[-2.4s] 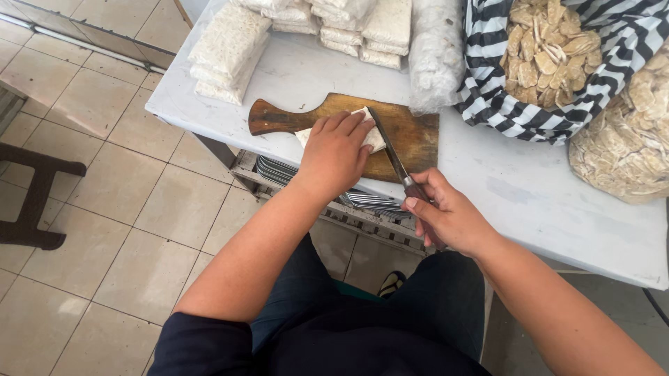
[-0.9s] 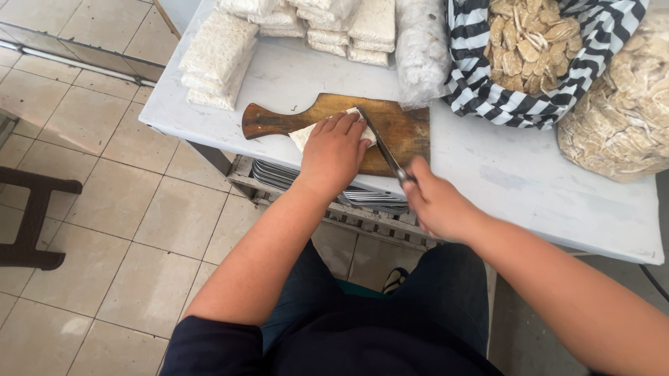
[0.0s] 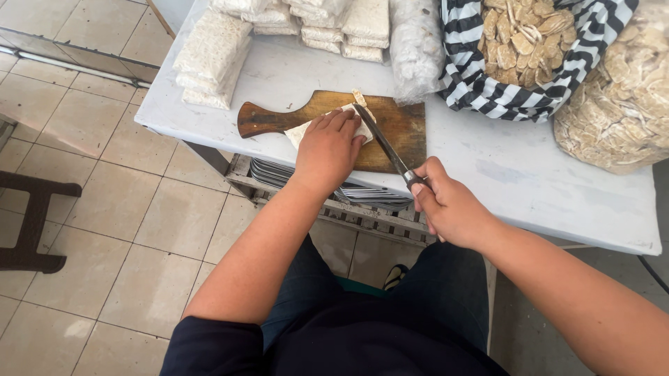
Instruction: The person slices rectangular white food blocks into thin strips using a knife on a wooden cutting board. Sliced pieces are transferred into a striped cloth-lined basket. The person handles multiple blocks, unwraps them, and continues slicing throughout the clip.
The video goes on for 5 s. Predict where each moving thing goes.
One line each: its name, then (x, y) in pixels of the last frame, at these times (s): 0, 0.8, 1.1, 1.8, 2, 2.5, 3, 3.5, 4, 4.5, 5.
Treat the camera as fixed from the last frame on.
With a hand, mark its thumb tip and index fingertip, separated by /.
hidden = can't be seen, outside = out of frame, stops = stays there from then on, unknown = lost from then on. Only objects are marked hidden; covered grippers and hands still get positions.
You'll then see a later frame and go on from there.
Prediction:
kitchen knife with dark handle: (405, 171) (401, 170) (402, 166) (400, 174) (400, 175) (400, 172) (396, 174) (401, 167) (380, 152) (395, 169) (396, 170)
right hand: (415, 189)/(416, 182) (409, 185)/(410, 181) (412, 185)/(412, 176) (410, 190)/(410, 188) (410, 192)/(410, 187) (410, 189)/(410, 182) (405, 189)/(404, 185) (410, 184)/(409, 176) (383, 165)/(385, 160) (401, 182)/(401, 177) (405, 186)/(405, 180)

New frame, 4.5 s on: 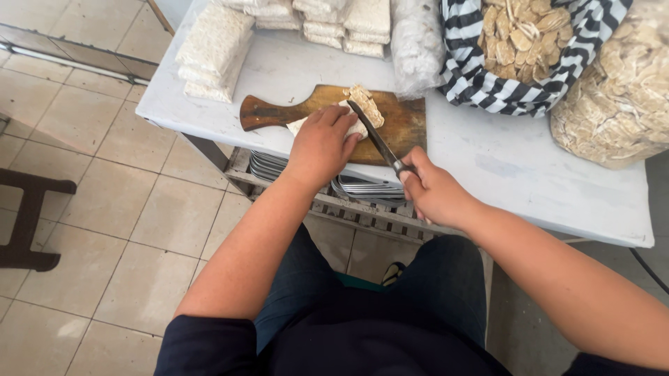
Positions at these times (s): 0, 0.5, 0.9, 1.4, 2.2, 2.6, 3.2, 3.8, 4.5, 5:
kitchen knife with dark handle: (395, 163) (396, 164) (388, 163) (399, 166) (398, 178) (397, 167) (393, 173) (397, 174) (398, 181) (395, 171)
right hand: (401, 176)/(401, 172) (405, 180)/(404, 174) (393, 175)/(397, 173) (409, 182)/(407, 175) (407, 191)/(407, 185) (406, 183)/(405, 176) (400, 185)/(400, 182) (406, 190)/(407, 181) (406, 194)/(407, 190) (402, 187)/(403, 181)

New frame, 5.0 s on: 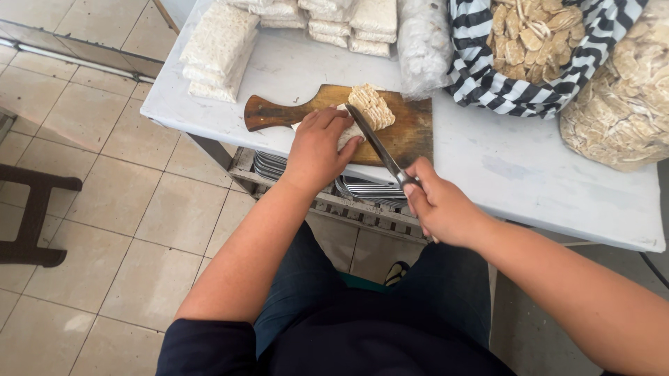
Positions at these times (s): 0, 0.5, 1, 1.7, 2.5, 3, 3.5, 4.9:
kitchen knife with dark handle: (398, 173) (403, 180) (397, 174) (401, 167) (414, 156) (411, 158) (412, 160) (442, 150)
left hand: (357, 139)/(351, 121) (357, 139)/(351, 119) (357, 138)/(349, 120) (359, 138)/(349, 121) (370, 65)/(372, 65) (382, 90)/(372, 81) (381, 81)/(379, 70) (368, 114)/(372, 65)
right hand: (405, 189)/(406, 183) (411, 195)/(412, 191) (405, 189)/(405, 184) (408, 180)/(409, 175) (429, 171)/(420, 160) (426, 172)/(416, 163) (426, 175)/(416, 166) (454, 166)/(447, 159)

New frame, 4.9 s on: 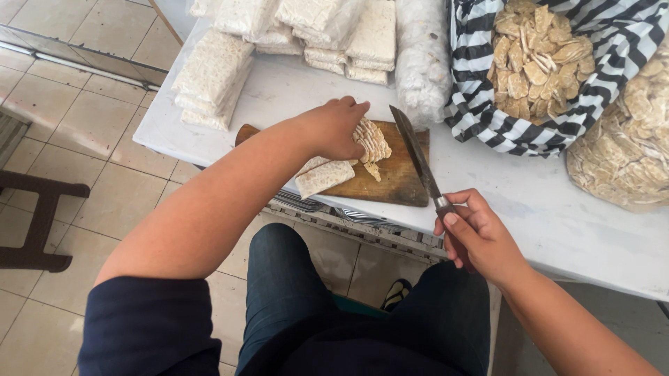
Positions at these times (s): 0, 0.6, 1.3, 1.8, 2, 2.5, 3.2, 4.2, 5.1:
kitchen knife with dark handle: (437, 195) (439, 200) (395, 217) (400, 220) (400, 219) (395, 217) (393, 222) (388, 206) (388, 221)
pair of white tempeh blocks: (321, 169) (321, 169) (320, 170) (324, 168) (331, 169) stops
pile of thin tempeh slices: (370, 141) (388, 154) (383, 160) stops
left hand: (360, 154)/(366, 101) (374, 180)/(391, 129) (335, 186)/(316, 129) (334, 195)/(320, 142) (342, 193)/(329, 142) (351, 194)/(338, 149) (354, 182)/(346, 155) stops
right hand: (449, 215)/(442, 205) (449, 216)/(444, 208) (408, 240)/(404, 233) (410, 240)/(408, 231) (410, 237)/(407, 228) (407, 239)/(403, 229) (404, 245)/(402, 234) (393, 223)/(391, 215) (398, 241)/(395, 230)

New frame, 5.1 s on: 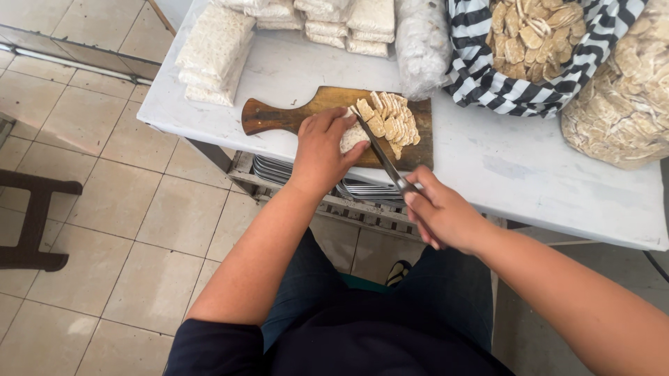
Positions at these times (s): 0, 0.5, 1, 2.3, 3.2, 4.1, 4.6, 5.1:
kitchen knife with dark handle: (398, 181) (399, 169) (386, 165) (393, 177) (405, 175) (401, 184) (400, 167) (402, 171)
right hand: (408, 198)/(405, 190) (409, 189)/(404, 179) (390, 179)/(389, 174) (400, 192)/(398, 186) (414, 194)/(410, 185) (410, 201)/(408, 194) (408, 185)/(404, 178) (414, 188)/(409, 178)

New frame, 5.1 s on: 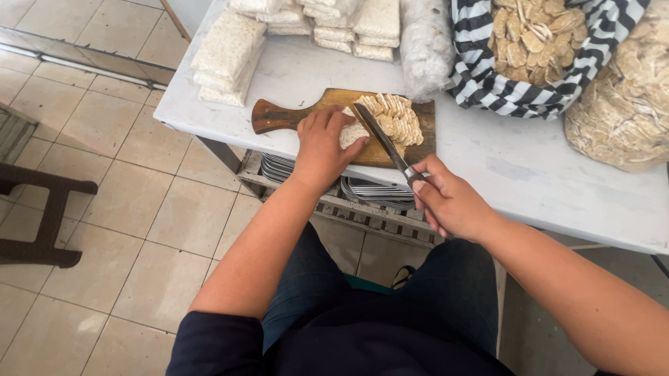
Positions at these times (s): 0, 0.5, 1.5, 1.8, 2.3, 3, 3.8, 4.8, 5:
kitchen knife with dark handle: (406, 169) (404, 173) (403, 181) (399, 168) (402, 175) (407, 180) (392, 162) (400, 169) (400, 169)
right hand: (417, 187)/(412, 177) (415, 192)/(409, 181) (414, 199)/(411, 193) (407, 184)/(405, 177) (412, 192)/(407, 183) (416, 197)/(414, 190) (399, 171)/(398, 168) (411, 181)/(406, 178) (409, 181)/(405, 177)

